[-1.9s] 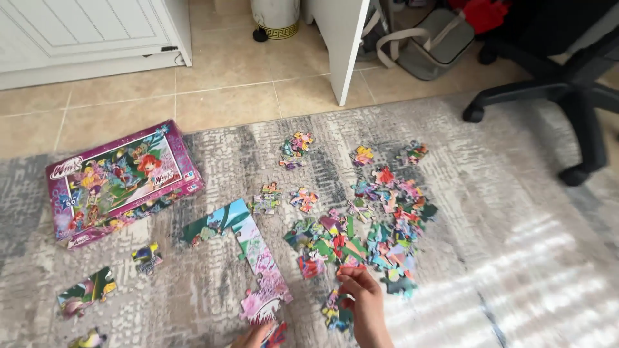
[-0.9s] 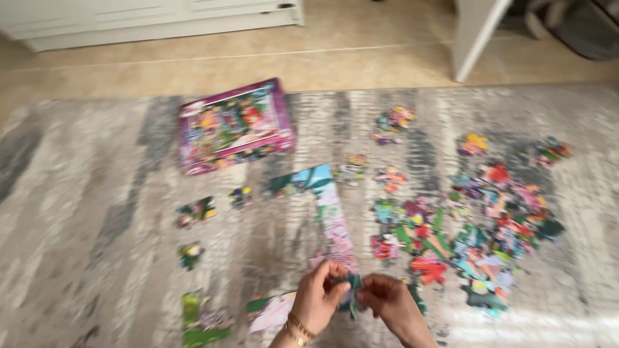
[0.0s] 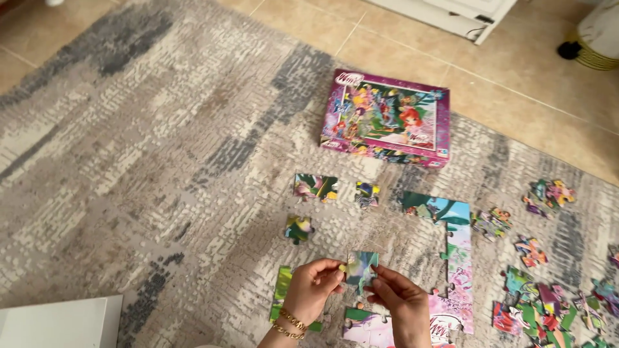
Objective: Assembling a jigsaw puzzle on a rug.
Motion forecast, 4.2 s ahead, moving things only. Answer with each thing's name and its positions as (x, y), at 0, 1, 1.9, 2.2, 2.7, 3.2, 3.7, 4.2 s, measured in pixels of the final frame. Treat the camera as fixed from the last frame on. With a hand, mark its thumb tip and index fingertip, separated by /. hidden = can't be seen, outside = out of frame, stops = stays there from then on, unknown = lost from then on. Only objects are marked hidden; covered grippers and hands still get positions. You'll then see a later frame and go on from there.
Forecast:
blue-green edge puzzle piece: (362, 269) (363, 264) (394, 196) (394, 190) (395, 190) (391, 194) stops
left hand: (340, 272)/(344, 268) (344, 269)/(346, 265) (384, 198)/(380, 191) (393, 218)/(400, 195) (396, 226)/(402, 196) (363, 207)/(367, 188) (368, 220)/(373, 198) (368, 223)/(373, 197)
right hand: (378, 283)/(377, 268) (376, 278)/(372, 270) (422, 230)/(420, 215) (424, 229)/(421, 213) (423, 227)/(421, 212) (451, 271)/(447, 257) (401, 235)/(393, 198) (400, 236)/(391, 201)

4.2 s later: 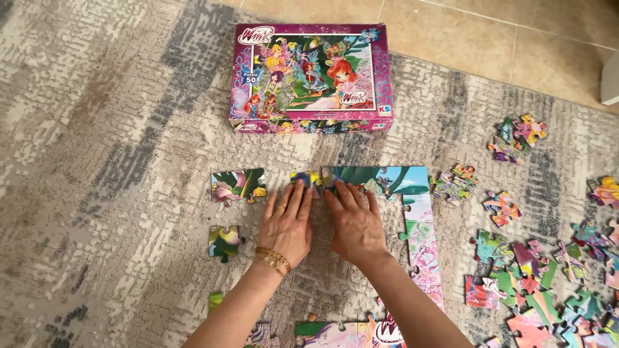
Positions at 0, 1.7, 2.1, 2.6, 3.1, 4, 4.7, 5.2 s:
blue and yellow puzzle piece: (305, 181) hidden hidden hidden hidden outside stops
lime green edge puzzle piece: hidden hidden hidden outside outside (601, 345) stops
red puzzle piece: hidden (598, 347) (598, 347) (598, 347) (598, 347) (561, 341) hidden hidden
left hand: (306, 222)/(306, 189) (546, 328)/(570, 308) outside outside outside outside outside/(567, 312) (544, 325)/(538, 298)
right hand: (346, 232)/(329, 189) (592, 343)/(582, 318) outside outside outside outside/(526, 323) outside/(519, 321) (559, 339)/(568, 325)

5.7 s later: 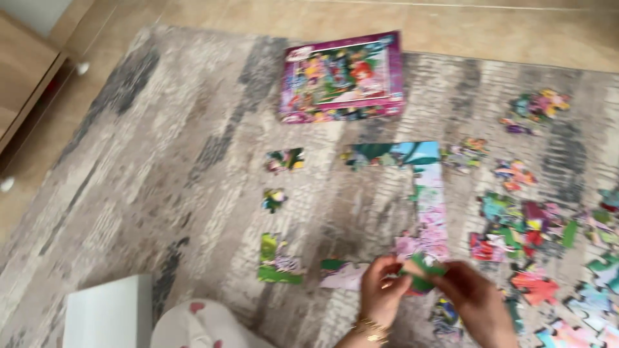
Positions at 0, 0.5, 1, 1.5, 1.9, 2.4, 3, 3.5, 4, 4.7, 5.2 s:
green puzzle piece with peach stripe: (421, 273) (311, 264) (273, 250) (275, 251) (272, 248) (305, 239) (307, 255) (330, 247) (320, 249) (336, 242) (322, 260)
left hand: (408, 278)/(398, 262) (271, 323)/(270, 273) (271, 304)/(270, 271) (271, 302)/(271, 270) (271, 302)/(271, 271) (271, 301)/(269, 271) (301, 258)/(302, 258) (301, 305)/(317, 272) (304, 303)/(318, 271) (304, 303)/(317, 270) outside/(337, 347)
right hand: (439, 282)/(442, 269) (318, 258)/(315, 244) (272, 240)/(268, 229) (274, 241)/(268, 237) (272, 238)/(266, 233) (309, 227)/(310, 219) (310, 245)/(310, 237) (338, 243)/(337, 234) (327, 239)/(320, 233) (344, 237)/(341, 230) (326, 264)/(330, 246)

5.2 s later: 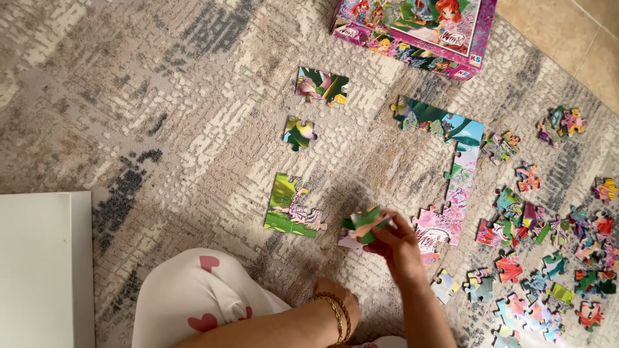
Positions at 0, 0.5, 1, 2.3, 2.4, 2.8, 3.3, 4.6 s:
green puzzle piece with peach stripe: (366, 225) (338, 238) (318, 227) (299, 163) (299, 163) (299, 161) (301, 162) (307, 160)
dark green and yellow puzzle piece: (299, 133) (299, 133) (299, 133) (308, 134) (313, 134) (339, 147) (352, 147) (352, 147)
left hand: (345, 335)/(344, 303) (315, 258)/(296, 227) (311, 197)/(307, 198) (298, 147)/(295, 148) (298, 149)/(297, 148) (293, 151)/(301, 141) (293, 151)/(301, 145) (298, 151)/(300, 145)
right hand: (377, 233)/(377, 212) (349, 243)/(350, 239) (324, 239)/(322, 229) (308, 150)/(317, 120) (310, 148)/(324, 127) (344, 152)/(352, 144) (324, 200)/(319, 182) (297, 268)/(290, 255)

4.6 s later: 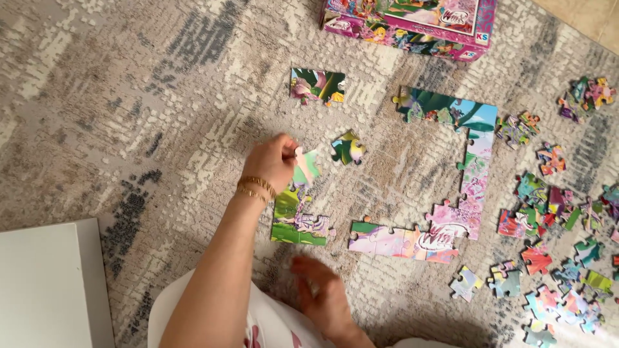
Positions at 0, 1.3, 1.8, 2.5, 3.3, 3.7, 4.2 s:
green puzzle piece with peach stripe: (305, 166) (343, 261) (343, 242) (350, 240) (356, 238) stops
lime green puzzle corner section: (295, 221) (293, 225) (282, 218) (282, 218) (278, 218) (258, 197) hidden
left hand: (294, 159)/(296, 153) (296, 297)/(316, 237) (328, 237)/(325, 235) (332, 238)/(319, 221) (310, 274)/(291, 224) (301, 251)/(279, 204) (380, 286)/(388, 247)
right hand: (303, 281)/(294, 269) (362, 266)/(363, 257) (364, 256)/(363, 245) (374, 268)/(372, 248) (353, 283)/(346, 242) outside/(430, 340) outside

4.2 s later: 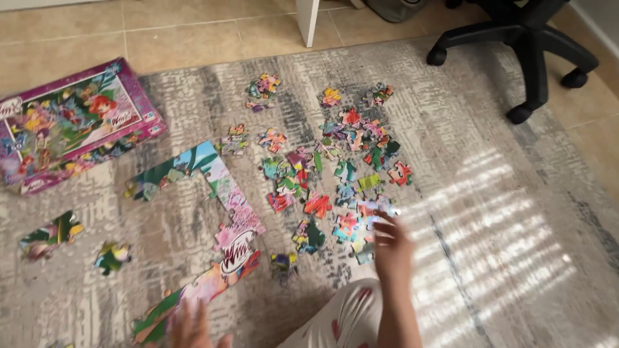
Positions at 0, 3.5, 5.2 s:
red puzzle piece: (317, 205) (327, 156) hidden
purple puzzle piece with yellow tip: (297, 160) (337, 151) (356, 164)
left hand: (229, 332)/(201, 301) (370, 178)/(346, 148) (365, 208)/(350, 179)

